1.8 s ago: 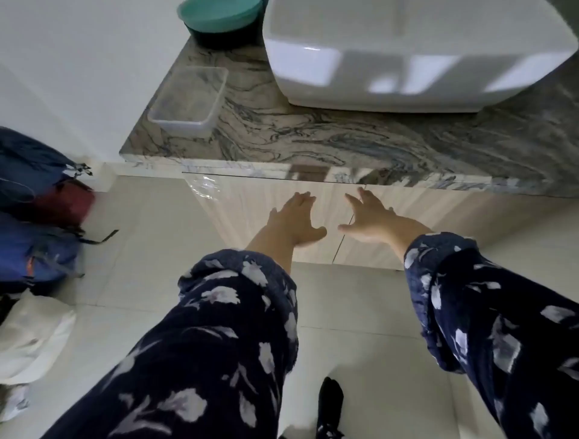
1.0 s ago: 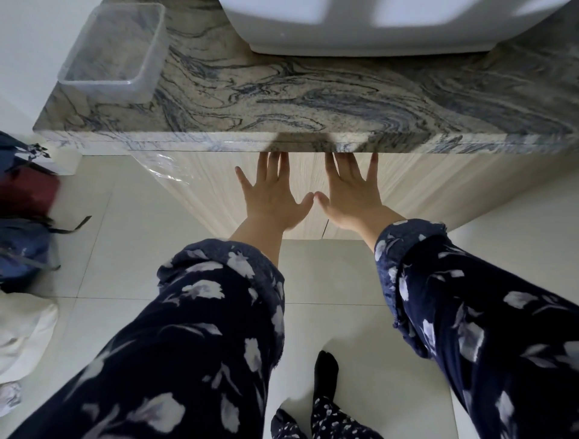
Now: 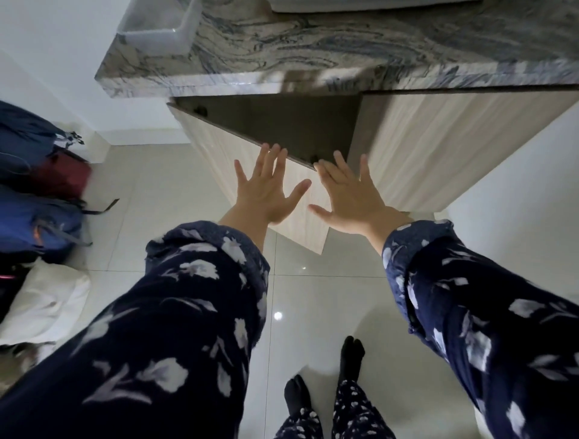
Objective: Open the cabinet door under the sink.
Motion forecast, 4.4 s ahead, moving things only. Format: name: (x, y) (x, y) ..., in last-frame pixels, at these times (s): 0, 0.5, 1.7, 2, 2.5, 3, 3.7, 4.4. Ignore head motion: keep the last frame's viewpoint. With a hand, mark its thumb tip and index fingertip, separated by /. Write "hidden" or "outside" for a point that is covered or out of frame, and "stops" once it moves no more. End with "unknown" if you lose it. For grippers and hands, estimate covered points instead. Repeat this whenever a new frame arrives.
left-hinged wooden cabinet door: (249, 177) (251, 200) (198, 202) (191, 203) (178, 214) stops
right-hinged wooden cabinet door: (443, 145) (443, 145) (443, 145) (443, 145) (443, 145) (440, 151) (452, 164) (467, 182)
left hand: (305, 181)/(283, 147) (274, 180)/(238, 154) (148, 250)/(127, 208) (140, 254)/(113, 215) (269, 204)/(268, 202) (381, 139)/(355, 111) (378, 193)/(366, 127) (424, 262)/(431, 201)
right hand: (308, 202)/(317, 160) (287, 246)/(285, 194) (180, 247)/(182, 209) (181, 244)/(183, 207) (296, 205)/(308, 205) (387, 132)/(404, 95) (385, 140)/(416, 112) (444, 199)/(484, 168)

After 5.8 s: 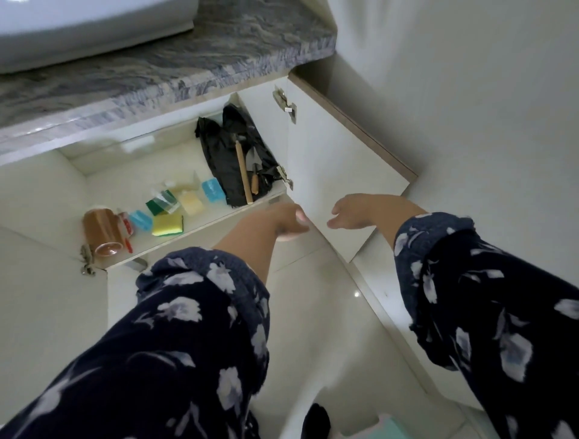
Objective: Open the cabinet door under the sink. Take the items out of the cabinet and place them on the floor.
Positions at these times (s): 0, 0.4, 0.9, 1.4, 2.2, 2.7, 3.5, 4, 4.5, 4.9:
large orange pump bottle: (103, 232) (103, 232) (103, 232) (103, 232) (103, 224) (108, 227) (123, 271) (143, 348) (149, 364) (141, 362)
left hand: (309, 226)/(304, 218) (189, 245)/(187, 239) (80, 250)/(83, 247) (89, 248)/(91, 245) (116, 226)/(90, 220) (125, 230)/(88, 220) (144, 269)/(98, 278) (159, 343)/(121, 365) (160, 358)/(131, 383) (140, 385)/(122, 379)
right hand: (330, 223)/(338, 212) (213, 226)/(221, 218) (110, 226)/(118, 223) (110, 229)/(113, 229) (104, 217)/(110, 212) (89, 221)/(101, 207) (102, 273)/(99, 259) (134, 359)/(115, 345) (153, 375)/(121, 361) (163, 336)/(140, 334)

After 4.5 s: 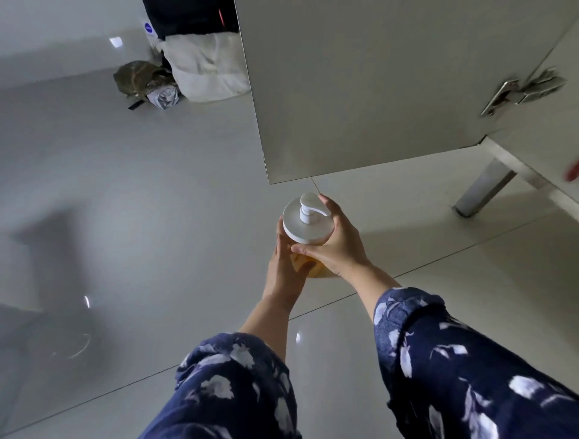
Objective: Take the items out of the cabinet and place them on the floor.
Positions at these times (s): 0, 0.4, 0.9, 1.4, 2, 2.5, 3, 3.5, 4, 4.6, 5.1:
large orange pump bottle: (308, 240) (314, 226) stops
small clear pump bottle: outside outside outside outside outside outside outside (433, 226) (425, 219) (424, 227) (424, 227)
small yellow pump bottle: outside outside outside outside outside outside outside (470, 247) (452, 228) (460, 239) (460, 239)
left hand: (316, 258)/(283, 217) (274, 228)/(290, 199) (566, 190)/(576, 183) outside outside outside outside (449, 244)/(435, 211) (430, 236)/(425, 211) (418, 227)/(431, 200) outside
right hand: (290, 248)/(319, 195) (361, 260)/(363, 217) outside outside outside outside outside (470, 250)/(483, 220) (441, 237)/(466, 213) (474, 265)/(482, 243) outside

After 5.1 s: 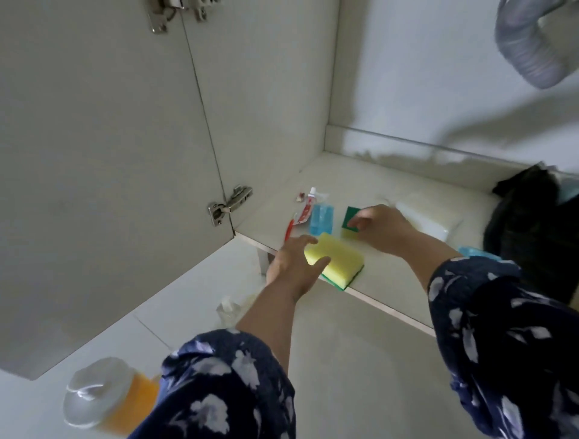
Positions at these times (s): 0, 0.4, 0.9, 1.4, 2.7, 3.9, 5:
yellow sponge with green underside: (337, 261) (339, 259) (306, 278) (290, 361) (297, 363) stops
green-topped sponge: (353, 220) (357, 223) (326, 245) (318, 341) (339, 343) stops
red toothbrush: (291, 224) (291, 224) (291, 224) (291, 224) (291, 222) (261, 222) (227, 401)
red and white toothpaste tube: (306, 208) (306, 208) (306, 208) (306, 208) (306, 208) (292, 221) (251, 426)
left hand: (328, 256)/(318, 240) (352, 273)/(332, 243) (317, 297)/(296, 263) (297, 384)/(285, 342) (298, 228)/(296, 217) (255, 243)/(258, 226) (229, 424)/(230, 405)
right hand: (364, 227)/(350, 225) (355, 237)/(357, 219) (323, 260)/(321, 229) (313, 351)/(319, 323) (323, 201)/(318, 198) (292, 195)/(287, 180) (258, 384)/(244, 370)

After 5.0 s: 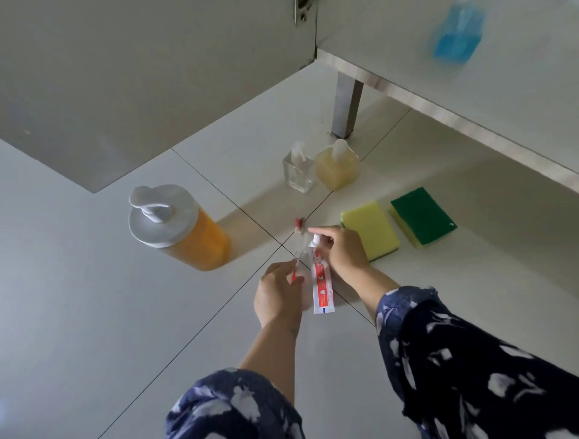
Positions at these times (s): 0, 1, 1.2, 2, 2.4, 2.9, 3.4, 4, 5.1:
red toothbrush: (297, 253) hidden hidden hidden hidden (355, 276) stops
red and white toothpaste tube: (321, 279) hidden hidden hidden hidden (347, 280) stops
small blue pump bottle: (459, 34) (459, 34) (459, 34) (475, 14) (498, 32) (489, 190) (458, 266) (444, 269) (446, 270)
wide blue pump bottle: outside outside outside outside outside outside (490, 280) (479, 287) (484, 290)
left hand: (296, 274)/(297, 258) outside outside (471, 42)/(476, 1) (502, 61)/(480, 17) (512, 228)/(463, 179) (462, 288)/(455, 254) (447, 288)/(439, 248) (545, 133)/(531, 85)
right hand: (325, 245)/(310, 230) outside outside outside outside outside (477, 284)/(508, 280) (465, 303)/(502, 302) outside

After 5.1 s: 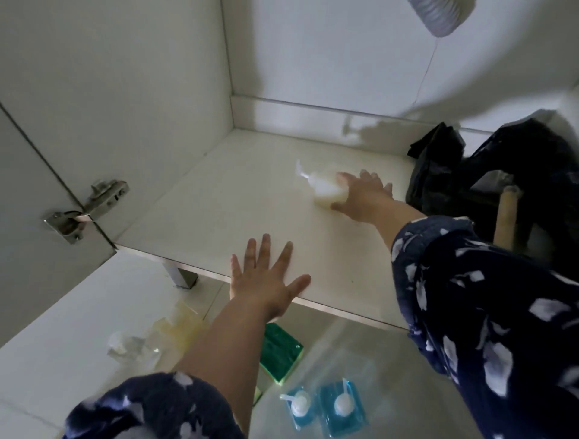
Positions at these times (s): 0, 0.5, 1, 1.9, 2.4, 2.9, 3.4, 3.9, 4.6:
white translucent pump bottle: (329, 188) (320, 200) (252, 243) (153, 373) (152, 379) (162, 378) (162, 378) (162, 378) hidden
small hoe with long wooden handle: (507, 217) (507, 217) (507, 217) (507, 217) (507, 217) (507, 217) (507, 217) (477, 259) (452, 238)
trowel with short wooden handle: (529, 268) (529, 268) (529, 268) (529, 268) (529, 268) (529, 268) (529, 268) (513, 273) (532, 238)
left hand: (305, 274)/(288, 238) (305, 260)/(284, 233) (254, 236)/(222, 214) (170, 382)/(131, 354) (167, 397)/(129, 365) (187, 307)/(172, 286) (452, 301)/(455, 283) (510, 304)/(501, 256) (476, 295)/(474, 222)
right hand: (332, 202)/(340, 170) (318, 203)/(325, 168) (290, 230)/(279, 231) (270, 275)/(272, 251) (270, 275)/(269, 250) (274, 278)/(273, 251) (551, 321)/(518, 290) (515, 291)/(517, 272) (546, 253)/(546, 238)

